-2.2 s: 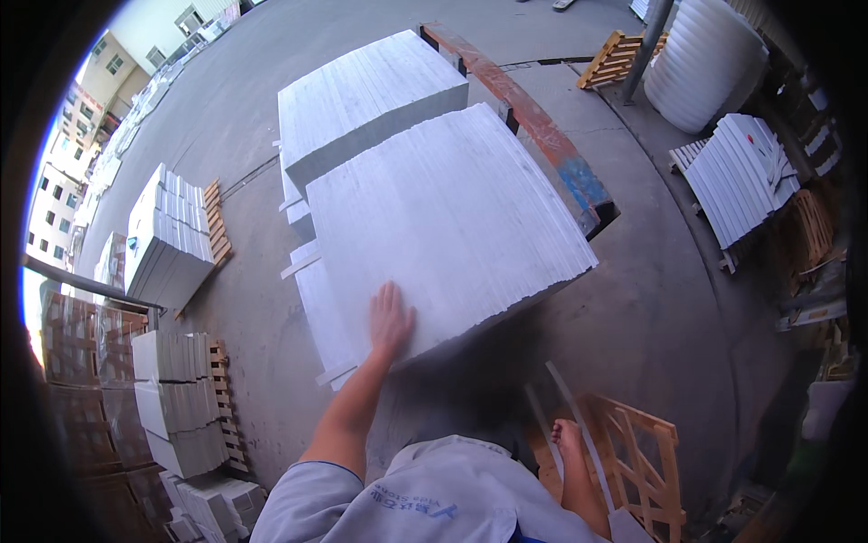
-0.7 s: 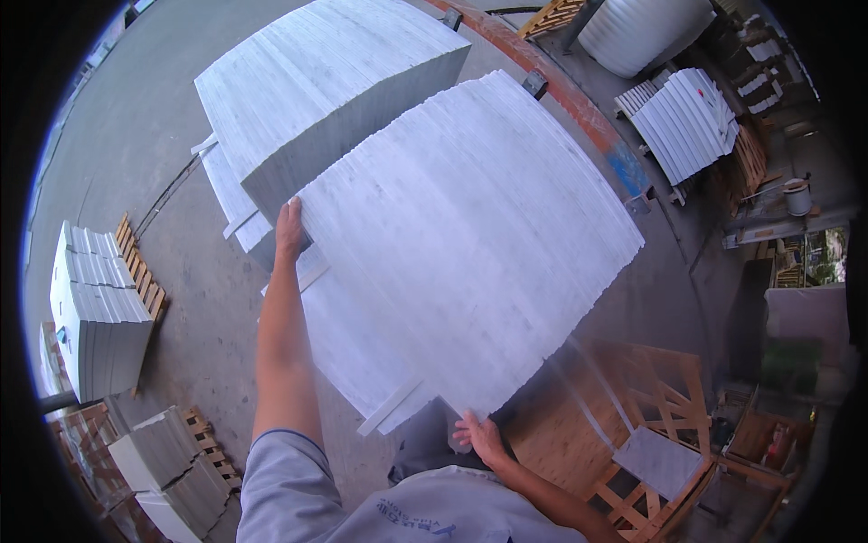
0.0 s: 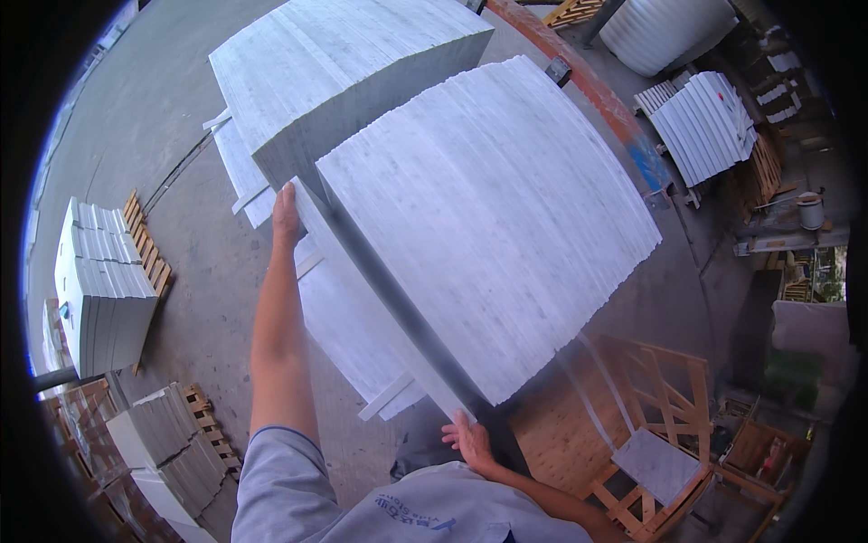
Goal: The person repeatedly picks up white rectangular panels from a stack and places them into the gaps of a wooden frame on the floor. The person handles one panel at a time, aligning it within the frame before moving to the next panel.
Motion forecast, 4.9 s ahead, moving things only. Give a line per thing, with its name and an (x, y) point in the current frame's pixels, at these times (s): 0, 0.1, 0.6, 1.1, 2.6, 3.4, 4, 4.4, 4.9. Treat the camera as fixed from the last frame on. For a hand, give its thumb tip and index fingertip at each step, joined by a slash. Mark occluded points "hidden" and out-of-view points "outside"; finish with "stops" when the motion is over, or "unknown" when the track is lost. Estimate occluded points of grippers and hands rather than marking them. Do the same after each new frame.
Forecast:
white rectangular stone panel: (372, 310) (373, 308) (380, 301) (384, 297) (380, 303) (387, 344) (462, 427) (554, 483) (604, 509)
left hand: (287, 184)/(297, 184) (288, 184)/(298, 183) (297, 177)/(307, 177) (301, 176)/(306, 178) (299, 178)/(297, 191) (266, 243)/(255, 243) (315, 370)/(309, 370) (405, 435)/(393, 427) (490, 445)/(479, 435)
right hand: (461, 412)/(448, 429) (460, 411)/(448, 429) (471, 402)/(456, 422) (477, 397)/(458, 424) (466, 401)/(456, 417) (481, 432)/(475, 424) (539, 450)/(528, 448) (591, 499)/(583, 498) (618, 539)/(617, 534)

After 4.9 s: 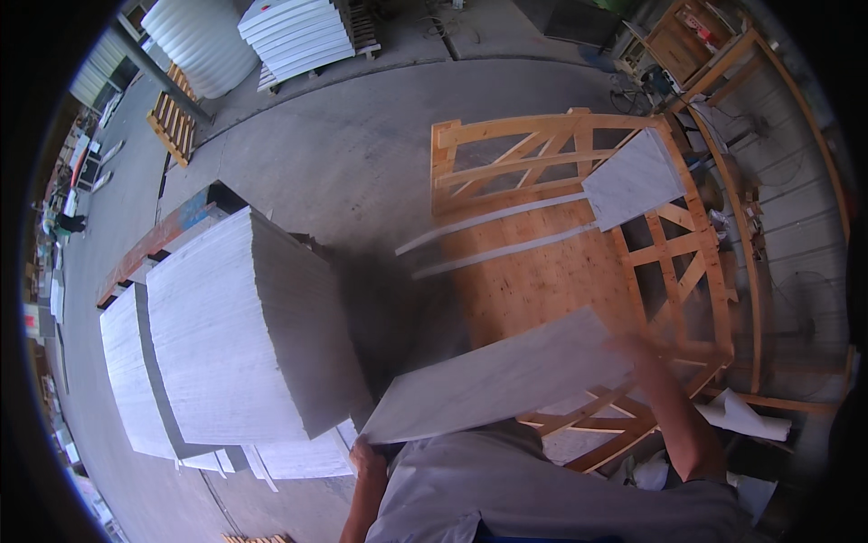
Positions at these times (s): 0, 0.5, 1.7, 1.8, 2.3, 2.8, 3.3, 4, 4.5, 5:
white rectangular stone panel: (499, 380) (504, 330) (538, 247) (535, 247) (515, 258) (481, 249) (516, 232) (595, 197) (593, 192) (607, 186)
left hand: (368, 437)/(369, 434) (356, 342)/(360, 340) (537, 269)/(525, 263) (537, 267)/(521, 264) (493, 268)/(487, 264) (455, 237)/(459, 242) (506, 215)/(503, 215) (600, 176)/(597, 177) (591, 170)/(590, 168) (616, 156)/(615, 161)
right hand: (610, 352)/(609, 343) (618, 338)/(605, 332) (555, 247)/(553, 255) (553, 246)/(552, 253) (565, 242)/(555, 246) (518, 246)/(512, 251) (543, 248)/(545, 248) (618, 214)/(614, 213) (620, 201)/(617, 201) (633, 197)/(629, 195)

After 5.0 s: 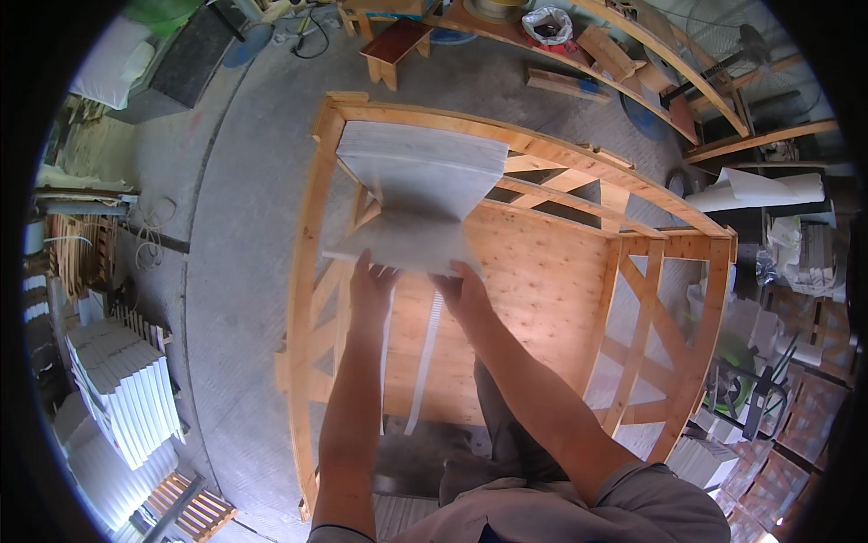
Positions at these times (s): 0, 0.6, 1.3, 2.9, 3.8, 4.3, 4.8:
white rectangular stone panel: (410, 242) (408, 187) (421, 190) (401, 187) (428, 185) stops
left hand: (371, 258)/(377, 248) (402, 395)/(406, 389) (405, 434)/(407, 431) (437, 180)/(433, 134) (414, 485)/(409, 479) (415, 524)/(414, 523) (440, 542)/(440, 537)
right hand: (452, 264)/(444, 259) (467, 176)/(464, 178) (496, 301)/(495, 300) (498, 211)/(485, 217) (543, 395)/(546, 399) (546, 445)/(548, 447) (456, 455)/(455, 452)

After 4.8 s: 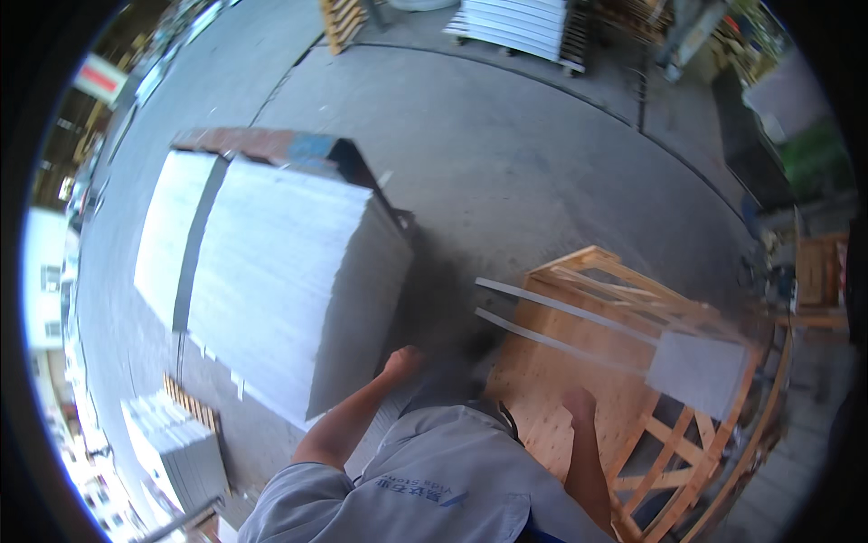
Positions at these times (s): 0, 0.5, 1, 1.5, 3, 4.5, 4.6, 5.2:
white rectangular stone panel: hidden (244, 378) (244, 378) (244, 373) (238, 375) (261, 389) (261, 387) (321, 432)
left hand: (423, 361)/(419, 356) (370, 446)/(368, 443) (266, 385)/(274, 385) (209, 334)/(213, 332) (196, 325)/(203, 325) (239, 372)/(246, 373) (238, 373)/(244, 372) (277, 419)/(279, 411)
right hand: (568, 394)/(566, 392) (503, 402)/(498, 403) (401, 420)/(404, 417) (316, 413)/(335, 416) (313, 417)/(324, 433) (326, 409)/(325, 413) (325, 409)/(323, 412) (383, 452)/(380, 444)

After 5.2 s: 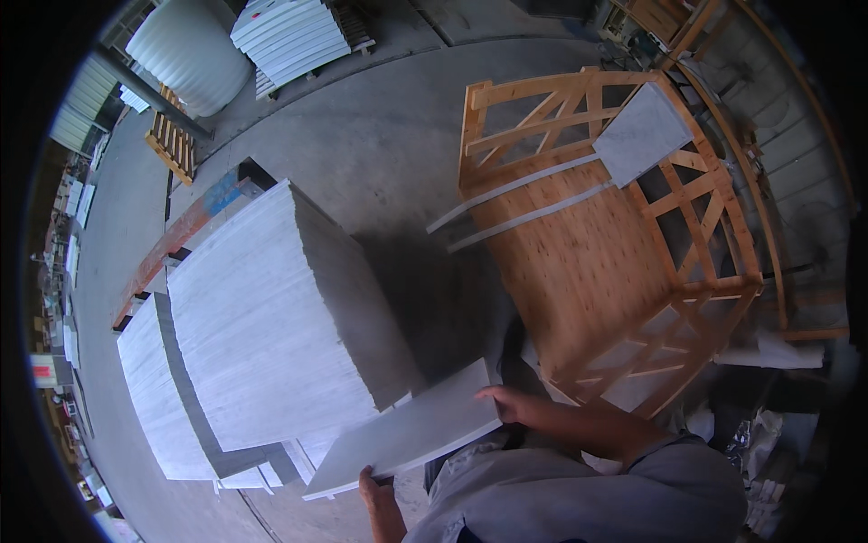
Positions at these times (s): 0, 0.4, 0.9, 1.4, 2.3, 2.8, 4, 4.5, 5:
white rectangular stone panel: (411, 432) (479, 403) (564, 347) (572, 305) (605, 241) (641, 216) (623, 166) (620, 157) (620, 156)
left hand: (366, 466)/(364, 459) (443, 455)/(430, 447) (533, 405)/(506, 390) (526, 333)/(509, 310) (548, 231)/(542, 231) (608, 180)/(603, 183) (609, 135)/(605, 141) (605, 124)/(600, 131) (616, 125)/(609, 130)
right hand: (481, 401)/(473, 400) (567, 351)/(556, 353) (653, 300)/(639, 307) (652, 291)/(643, 289) (686, 216)/(679, 220) (702, 211)/(696, 216) (638, 140)/(635, 147) (659, 152)/(651, 157) (657, 155)/(651, 162)

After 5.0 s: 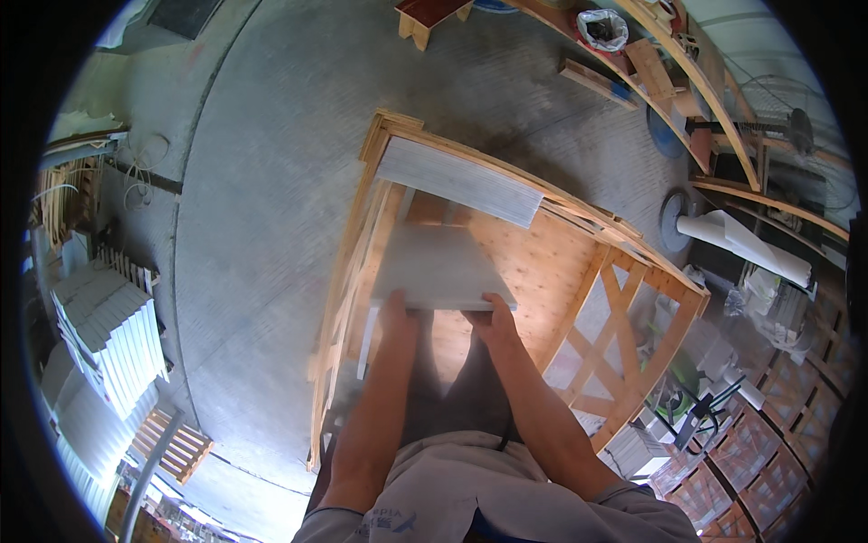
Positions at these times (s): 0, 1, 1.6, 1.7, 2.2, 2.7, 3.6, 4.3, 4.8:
white rectangular stone panel: (438, 269) (429, 237) (449, 212) (448, 211) (425, 210) (427, 197) stops
left hand: (401, 290)/(399, 287) (398, 238)/(392, 235) (408, 178)/(414, 178) (406, 177)/(412, 178) (402, 182)/(406, 182) (422, 184)/(421, 188) (409, 329)/(405, 328) (428, 451)/(427, 448) (397, 512)/(389, 512)
right hand: (485, 297)/(484, 287) (479, 262)/(473, 254) (480, 269)/(469, 263) (482, 280)/(472, 276) (506, 312)/(496, 310) (525, 334)/(515, 332) (557, 333)/(553, 333) (544, 330)/(539, 324) (502, 419)/(501, 414)

